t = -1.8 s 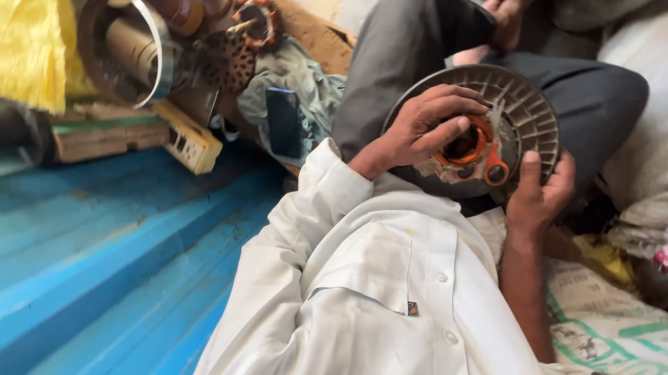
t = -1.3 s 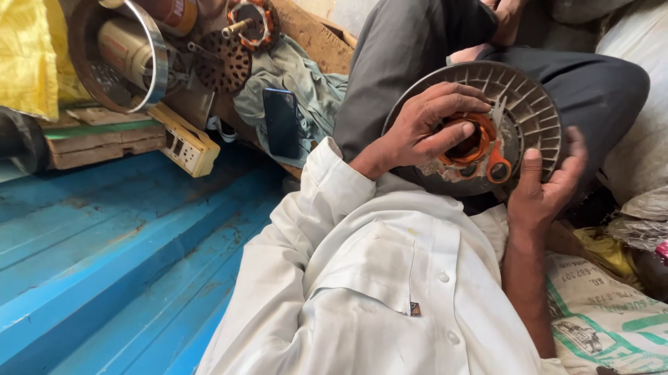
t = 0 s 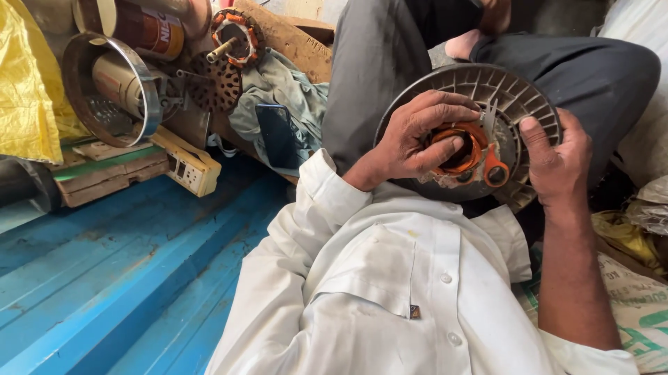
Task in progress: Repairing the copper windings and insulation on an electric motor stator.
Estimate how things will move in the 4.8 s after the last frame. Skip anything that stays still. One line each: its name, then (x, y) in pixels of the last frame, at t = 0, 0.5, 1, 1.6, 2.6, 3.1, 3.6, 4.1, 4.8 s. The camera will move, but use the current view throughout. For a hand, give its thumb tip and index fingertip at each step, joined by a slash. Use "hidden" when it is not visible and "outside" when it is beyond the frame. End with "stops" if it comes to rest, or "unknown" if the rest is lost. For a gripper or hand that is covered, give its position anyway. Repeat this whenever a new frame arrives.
round grey ribbed plastic spool: (470, 138) (470, 136) (469, 137) (470, 136) (468, 141) (469, 143) (465, 142) (448, 151) (443, 157)
motor stator with copper windings: (454, 149) (455, 148) (454, 147) (456, 144) (449, 142) (450, 147) (446, 157) (439, 161) (432, 161)
left hand: (457, 143)/(475, 114) (457, 146)/(475, 113) (455, 145)/(474, 113) (456, 142)/(475, 109) (450, 146)/(470, 115) (448, 150)/(471, 117) (446, 154)/(465, 121) (441, 155)/(458, 124) (436, 143)/(449, 126)
right hand: (526, 120)/(528, 116) (528, 118)/(524, 126) (525, 118)/(523, 120) (525, 119)/(528, 115) (523, 129)/(524, 127) (522, 128)/(527, 124) (519, 123)/(527, 119) (533, 138)/(558, 111) (452, 157)/(458, 129)

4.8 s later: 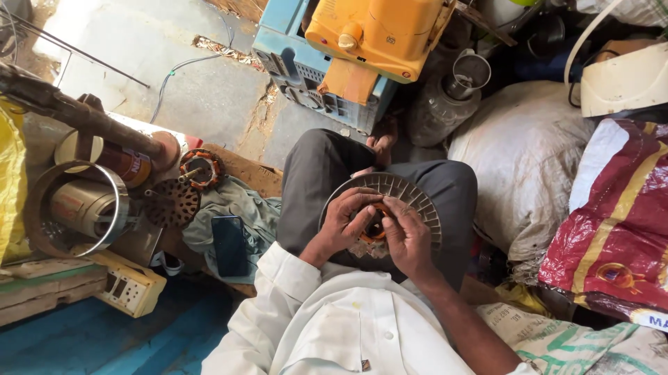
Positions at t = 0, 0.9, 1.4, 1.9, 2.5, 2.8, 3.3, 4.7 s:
right hand: (386, 219)/(385, 200) (381, 257)/(403, 209) (376, 249)/(399, 205) (374, 246)/(394, 200) stops

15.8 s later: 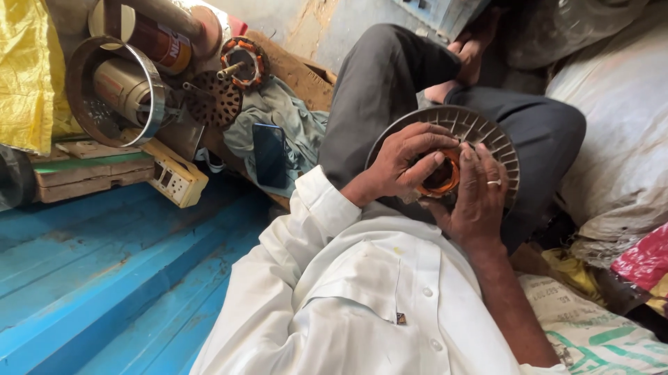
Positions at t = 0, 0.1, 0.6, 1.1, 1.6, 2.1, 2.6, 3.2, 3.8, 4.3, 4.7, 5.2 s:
right hand: (419, 202)/(465, 151) (420, 203)/(465, 152) (422, 202)/(464, 158) (419, 201)/(452, 156) stops

